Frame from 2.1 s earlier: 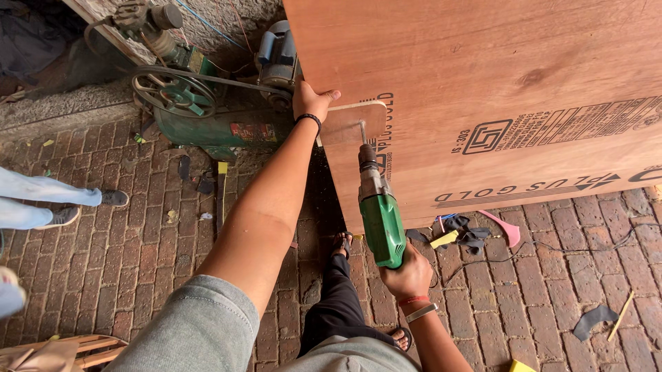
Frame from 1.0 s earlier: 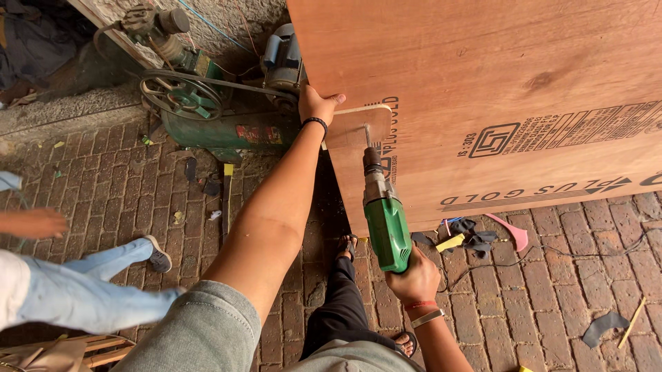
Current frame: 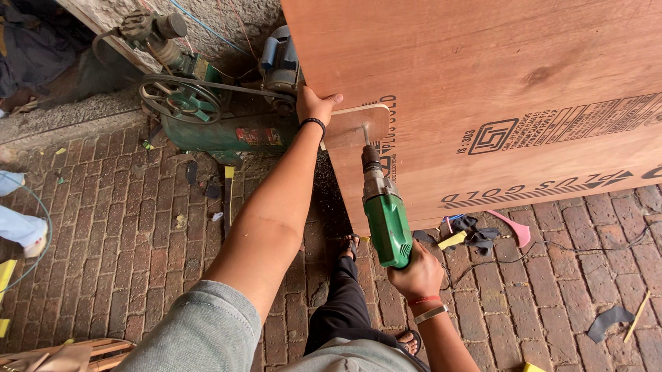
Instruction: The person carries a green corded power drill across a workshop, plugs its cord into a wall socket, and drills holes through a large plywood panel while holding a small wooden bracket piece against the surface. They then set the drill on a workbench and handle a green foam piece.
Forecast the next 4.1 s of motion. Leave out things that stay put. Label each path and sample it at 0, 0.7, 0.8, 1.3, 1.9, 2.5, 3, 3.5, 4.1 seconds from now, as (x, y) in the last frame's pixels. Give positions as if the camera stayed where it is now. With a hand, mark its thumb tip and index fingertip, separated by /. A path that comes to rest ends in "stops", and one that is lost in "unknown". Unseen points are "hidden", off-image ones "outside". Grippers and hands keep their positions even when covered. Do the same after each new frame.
left hand: (342, 93)/(318, 82) (342, 92)/(319, 83) (344, 93)/(321, 82) (372, 154)/(333, 141) (389, 192)/(384, 194) (389, 194)/(387, 194) (387, 190)/(388, 191) stops

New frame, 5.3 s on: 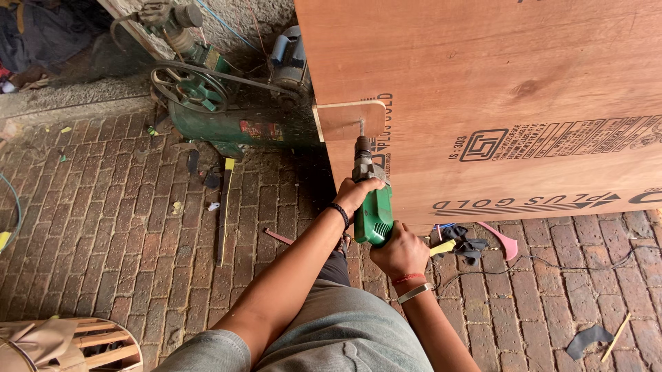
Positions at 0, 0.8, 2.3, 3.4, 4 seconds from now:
green corded power drill: (371, 198) (373, 198) (382, 203) (416, 245) (631, 292)
left hand: (381, 183)/(378, 187) (383, 182)/(380, 186) (392, 187)/(387, 190) (431, 227)/(423, 226) outside/(656, 275)
right hand: (382, 245)/(390, 234) (384, 245)/(393, 234) (392, 246)/(401, 237) (423, 294)/(436, 273) (603, 346)/(630, 339)

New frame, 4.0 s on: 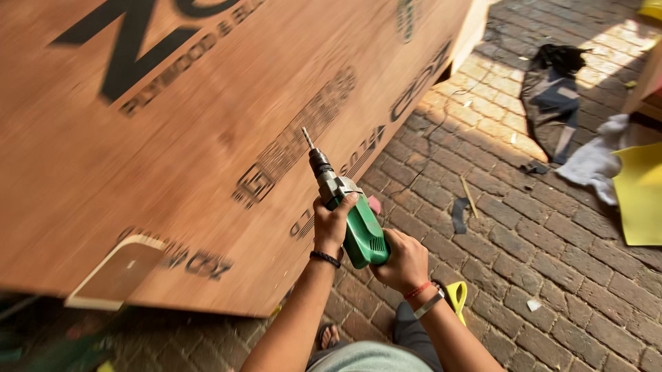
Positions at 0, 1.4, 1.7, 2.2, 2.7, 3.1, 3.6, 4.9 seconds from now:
green corded power drill: (352, 214) outside outside outside outside outside stops
left hand: (354, 196)/(352, 192) outside outside outside outside outside outside outside
right hand: (373, 257)/(379, 238) outside outside outside outside outside outside outside

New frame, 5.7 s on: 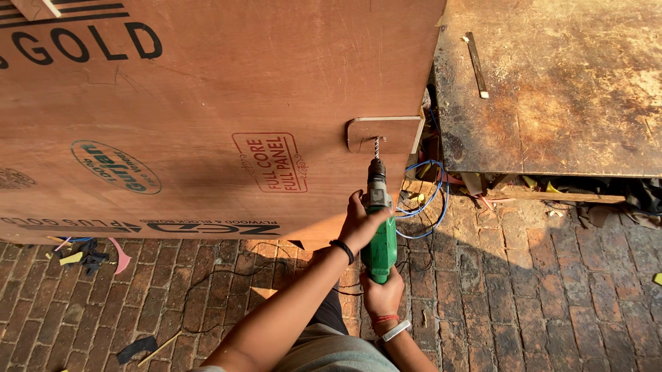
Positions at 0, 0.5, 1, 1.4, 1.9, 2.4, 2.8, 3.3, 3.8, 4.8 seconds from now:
green corded power drill: (380, 221) (375, 207) (372, 209) (374, 206) (372, 207) (372, 204) (374, 204) (373, 203) (374, 202) (375, 214)
left hand: (392, 208)/(363, 189) (393, 240)/(391, 228) (380, 240)/(387, 230) (381, 241)/(388, 230) (379, 239)/(389, 228) (383, 235)/(390, 225) (383, 236)/(391, 227) (385, 234)/(392, 225) (381, 235)/(389, 225) (365, 229)/(373, 219)
right hand: (365, 272)/(372, 267) (364, 250)/(374, 246) (360, 251)/(375, 238) (363, 254)/(378, 238) (360, 253)/(375, 236) (361, 253)/(376, 241) (363, 255)/(378, 235) (364, 253)/(380, 232) (363, 251)/(377, 245) (380, 259)/(393, 253)

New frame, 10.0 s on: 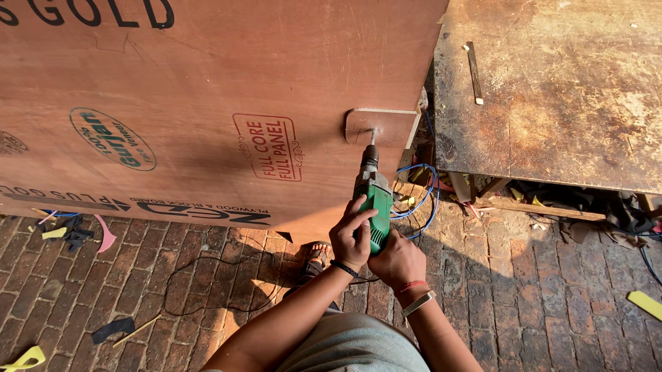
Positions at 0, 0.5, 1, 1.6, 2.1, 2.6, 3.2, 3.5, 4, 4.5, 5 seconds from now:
green corded power drill: (373, 200) (375, 200) (376, 200) (376, 200) (378, 199) (379, 198) (376, 182) (380, 186) (374, 193) (381, 215) (421, 266)
small rounded wooden bracket: (381, 127) (381, 127) (381, 127) (381, 127) (381, 127) (379, 133) (379, 134) (375, 135) (373, 142) (377, 144) (375, 149)
left hand: (366, 219)/(375, 210) (368, 219)/(376, 210) (369, 218)/(377, 209) (371, 218)/(378, 208) (371, 218)/(379, 209) (372, 217)/(380, 207) (365, 193)/(372, 185) (375, 202)/(379, 192) (366, 123)/(357, 146) (371, 123)/(357, 140) (369, 126)/(354, 138)
right hand: (373, 249)/(386, 245) (375, 250)/(388, 244) (377, 249)/(388, 243) (378, 248)/(389, 243) (379, 247)/(391, 242) (379, 244)/(395, 240) (382, 221)/(391, 221) (380, 231)/(392, 219) (377, 236)/(391, 231) (392, 265)/(401, 256) (418, 327)/(429, 313)

